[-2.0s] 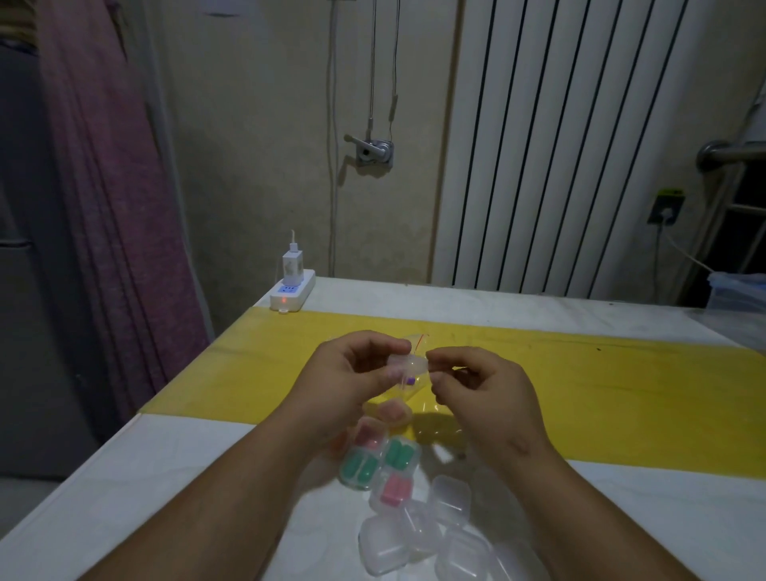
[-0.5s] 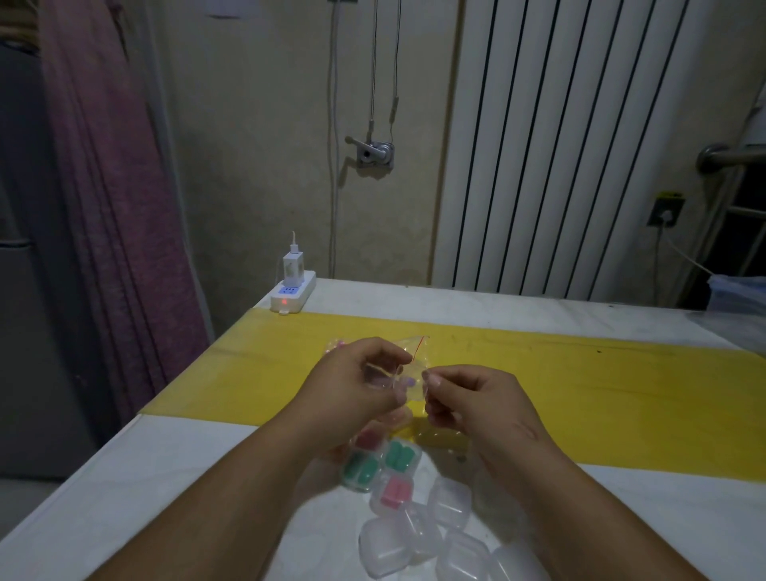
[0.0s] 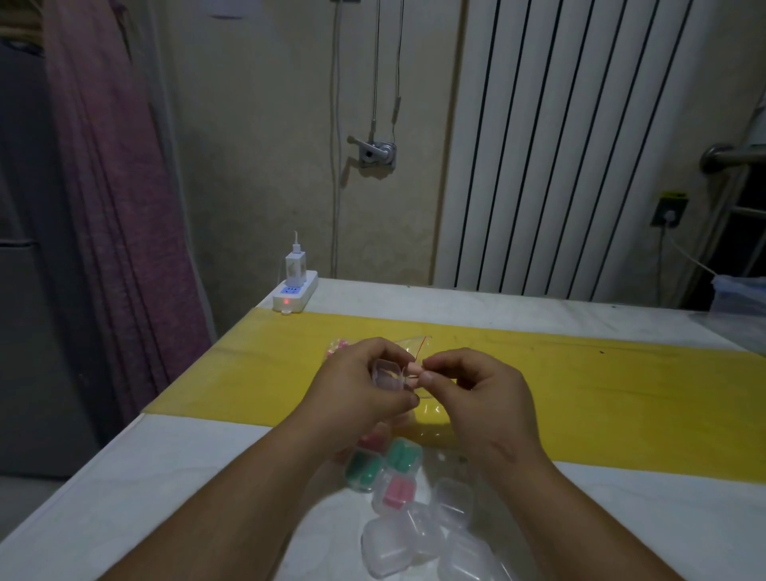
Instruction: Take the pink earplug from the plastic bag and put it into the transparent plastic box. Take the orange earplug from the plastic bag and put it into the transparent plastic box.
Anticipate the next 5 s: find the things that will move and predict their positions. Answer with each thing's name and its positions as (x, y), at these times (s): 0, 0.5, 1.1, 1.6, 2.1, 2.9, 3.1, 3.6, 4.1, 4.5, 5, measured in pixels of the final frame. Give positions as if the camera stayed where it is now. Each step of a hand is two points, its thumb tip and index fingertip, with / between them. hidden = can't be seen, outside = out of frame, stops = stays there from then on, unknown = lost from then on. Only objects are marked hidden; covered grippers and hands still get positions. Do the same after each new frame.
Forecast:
clear plastic earplug box: (395, 376) (400, 375) (424, 366) (439, 377) (426, 444) stops
pair of pink earplugs: (413, 375) (416, 379) (423, 369) (439, 378) (426, 444) stops
clear zip bag of earplugs: (409, 347) (409, 347) (409, 347) (409, 347) (409, 347) (363, 357) (357, 356) (355, 357) (360, 358) (378, 364) (412, 354)
pair of orange earplugs: hidden hidden hidden hidden (372, 375) hidden hidden hidden hidden (409, 346) (422, 385)
left hand: (418, 396)/(415, 364) (416, 400)/(415, 363) (416, 373)/(423, 345) (382, 350)/(390, 334) (331, 366)/(351, 341) (352, 368)/(357, 366) (351, 370)/(356, 368) (352, 368)/(356, 370) (352, 366)/(350, 371) (353, 367)/(353, 367) (417, 372)/(421, 370)
right hand: (416, 370)/(420, 367) (420, 366)/(436, 359) (435, 356)/(424, 352) (434, 375)/(441, 366) (423, 419)/(431, 425) (370, 367)/(370, 372) (361, 374)/(361, 376) (373, 387)/(370, 375) (378, 358)/(370, 364) (421, 344)/(418, 340) (427, 381)/(418, 379)

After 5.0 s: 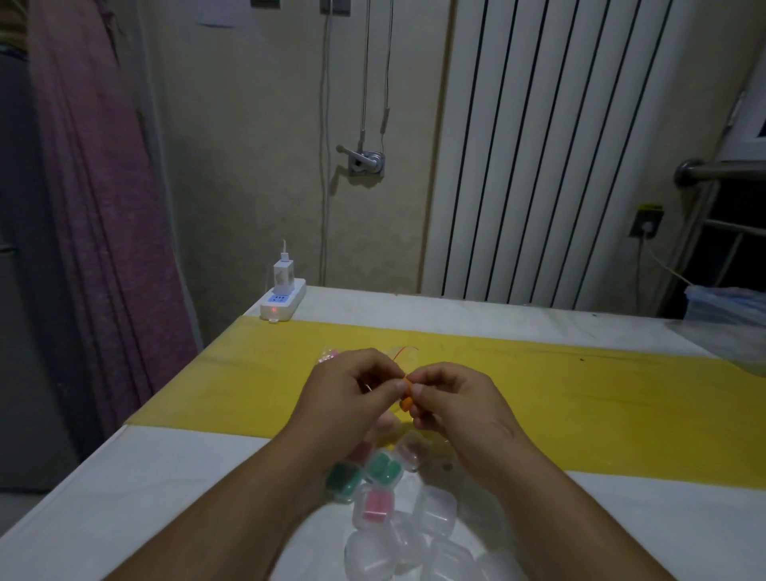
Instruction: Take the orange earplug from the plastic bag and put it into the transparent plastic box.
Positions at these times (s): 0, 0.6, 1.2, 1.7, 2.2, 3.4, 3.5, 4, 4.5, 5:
pair of orange earplugs: (407, 394) (402, 382) (403, 388) (423, 385) (432, 381) (411, 396) (409, 397) (408, 405) (409, 410) (414, 386)
clear plastic earplug box: (434, 512) (434, 512) (434, 512) (434, 512) (426, 494) (384, 385) (378, 378) (394, 378) (392, 378) (386, 386)
left hand: (402, 381)/(406, 379) (387, 380)/(392, 364) (396, 383)/(394, 380) (421, 415)/(413, 421) (432, 500)/(433, 466) (386, 404)/(397, 372) (384, 399)/(387, 372) (409, 384)/(401, 365) (387, 368)/(390, 350) (395, 402)/(405, 365)
right hand: (412, 390)/(403, 388) (417, 387)/(421, 384) (408, 389)/(412, 369) (426, 379)/(426, 373) (437, 372)/(439, 369) (405, 390)/(402, 390) (416, 386)/(406, 390) (401, 379)/(400, 394) (406, 395)/(403, 406) (421, 380)/(415, 373)

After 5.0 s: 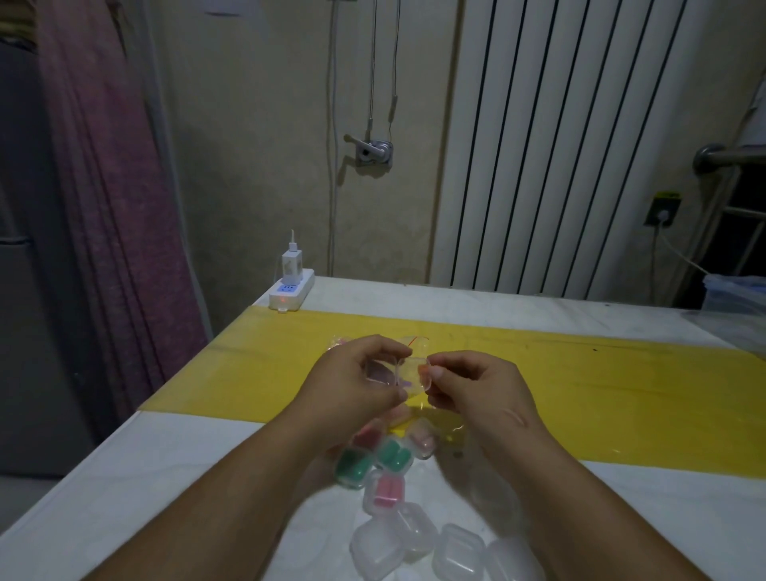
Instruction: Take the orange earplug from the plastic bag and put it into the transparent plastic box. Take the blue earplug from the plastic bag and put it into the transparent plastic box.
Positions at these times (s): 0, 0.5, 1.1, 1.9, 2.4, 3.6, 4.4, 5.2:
clear zip bag of earplugs: (407, 350) (407, 350) (407, 350) (407, 350) (407, 350) (349, 354) stops
pair of orange earplugs: (424, 375) (407, 369) (416, 367) (410, 366) (430, 457) (418, 462) stops
clear plastic earplug box: (396, 374) (389, 369) (399, 362) (413, 366) (429, 454) (418, 462) stops
pair of blue earplugs: hidden hidden hidden hidden hidden (357, 352) (348, 367) (348, 367)
left hand: (405, 390)/(415, 352) (405, 386)/(411, 351) (394, 385)/(387, 338) (407, 374)/(395, 357) (355, 359)/(365, 343) (338, 363)/(345, 363) (332, 358)/(337, 360) (335, 356)/(338, 358)
right hand: (431, 369)/(425, 361) (415, 364)/(407, 361) (423, 362)/(423, 352) (411, 356)/(408, 362) (422, 445)/(423, 438) (387, 368)/(377, 375) (375, 351)/(377, 370) (367, 357)/(360, 366)

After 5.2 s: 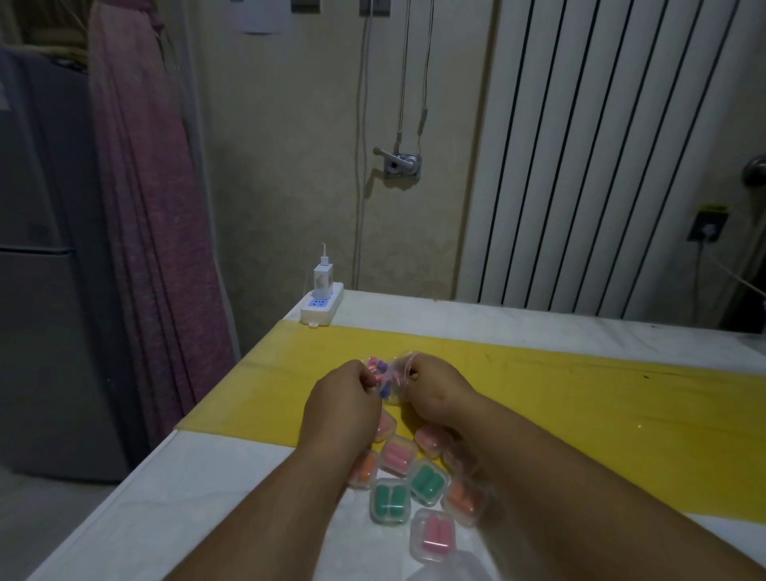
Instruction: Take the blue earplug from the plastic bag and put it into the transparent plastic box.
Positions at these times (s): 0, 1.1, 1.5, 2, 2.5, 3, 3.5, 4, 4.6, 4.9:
clear zip bag of earplugs: (390, 377) (392, 382) (401, 379) (387, 377) (378, 373) (392, 376) (432, 382) (462, 393) stops
pair of blue earplugs: (384, 389) (384, 392) (410, 374) hidden hidden hidden (463, 377) (457, 387) (462, 391) (466, 395)
left hand: (372, 378)/(375, 381) (373, 381)/(376, 381) (368, 381)/(374, 386) (367, 383)/(372, 384) (368, 383)/(374, 384) (365, 382)/(371, 386) (398, 367)/(404, 357) (451, 397)/(455, 380) (454, 403)/(454, 387) (457, 408)/(463, 388)
right hand: (403, 379)/(395, 387) (403, 385)/(403, 387) (419, 380)/(409, 370) (404, 386)/(396, 395) (391, 383)/(384, 385) (423, 380)/(395, 383) (466, 370)/(454, 366) (479, 389)/(479, 376) (482, 389)/(482, 385) (478, 386)/(479, 385)

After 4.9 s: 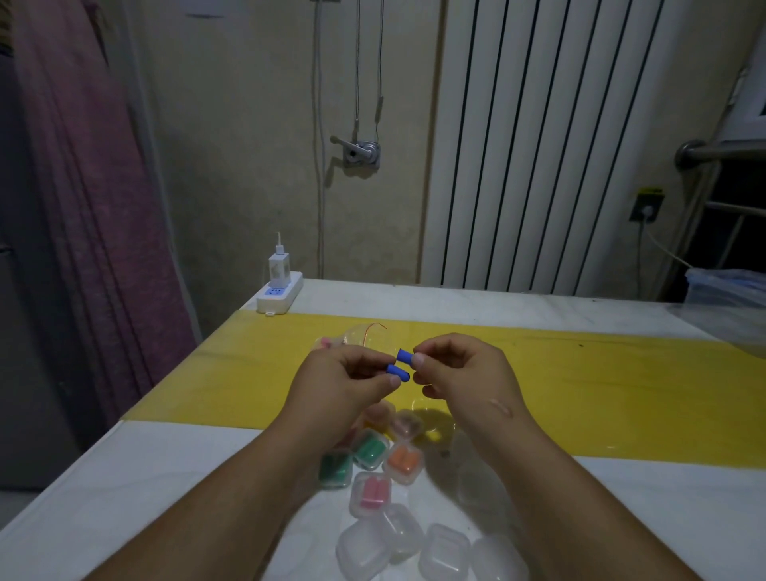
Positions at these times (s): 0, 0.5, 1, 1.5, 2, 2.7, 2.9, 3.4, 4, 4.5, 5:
pair of blue earplugs: (402, 365) (414, 362) (435, 364) (434, 355) (435, 357) (404, 389) (409, 388) (404, 388) (409, 380) (400, 357) (395, 361)
clear plastic earplug box: (478, 488) (478, 488) (478, 488) (459, 487) (407, 397) (391, 359) (395, 362) (389, 362) (379, 365) stops
left hand: (395, 378)/(400, 359) (402, 381)/(406, 371) (482, 501)/(485, 451) (452, 458)/(456, 438) (416, 423)/(427, 373) (392, 379)/(394, 340) (393, 377)/(392, 345) (391, 373)/(390, 347) (375, 372)/(392, 342) (391, 375)/(392, 343) (392, 377)/(389, 343)
right hand: (414, 357)/(413, 355) (419, 365)/(420, 361) (438, 361)/(441, 357) (440, 353)/(443, 351) (445, 359)/(437, 348) (397, 351)/(387, 382) (401, 351)/(397, 381) (398, 365)/(388, 380) (405, 363)/(399, 372) (404, 356)/(405, 345) (401, 352)/(396, 352)

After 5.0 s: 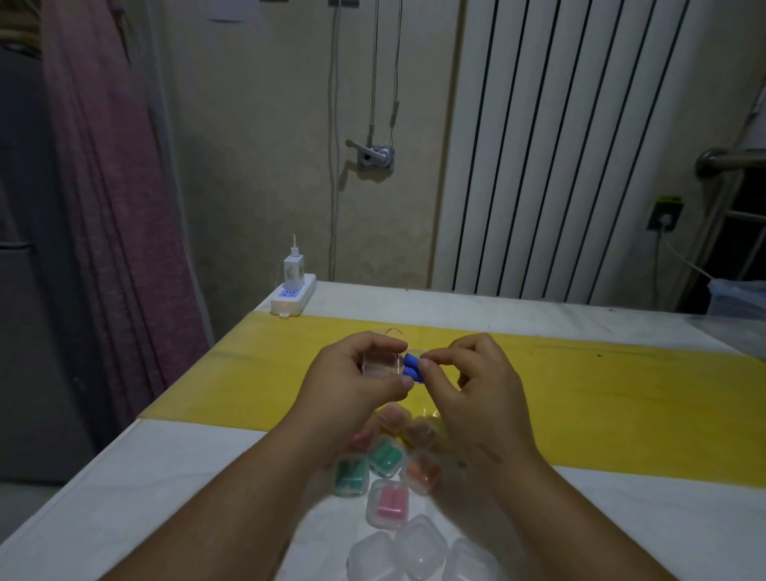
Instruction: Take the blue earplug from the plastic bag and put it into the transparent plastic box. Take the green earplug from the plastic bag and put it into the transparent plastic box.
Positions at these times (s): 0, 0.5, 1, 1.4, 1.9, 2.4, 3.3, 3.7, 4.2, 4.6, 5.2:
clear zip bag of earplugs: (383, 343) (383, 343) (383, 343) (383, 343) (383, 343) (349, 357) (334, 360) (336, 362) (349, 362) (370, 364) (400, 361)
pair of blue earplugs: (412, 367) (423, 372) (416, 372) (412, 401) (412, 433) stops
clear plastic earplug box: (393, 365) (409, 367) (416, 371) (414, 400) (412, 433) stops
pair of green earplugs: (369, 372) (369, 372) (369, 372) (369, 372) (369, 372) (368, 371) hidden hidden (352, 360) (418, 364) (409, 366)
left hand: (410, 383)/(408, 349) (390, 360)/(399, 346) (412, 389)/(415, 348) (368, 361)/(382, 341) (308, 367)/(340, 339) (319, 373)/(318, 349) (321, 371)/(327, 369) (316, 370)/(328, 363) (317, 371)/(319, 375) (319, 368)/(321, 365) (402, 368)/(398, 363)
right hand: (420, 358)/(415, 358) (430, 363)/(429, 356) (428, 345)/(411, 365) (413, 386)/(412, 388) (420, 385)/(412, 384) (387, 369)/(378, 372) (347, 373)/(342, 372) (349, 376)/(357, 380) (371, 366)/(365, 361) (421, 363)/(423, 371) (446, 365)/(424, 364)

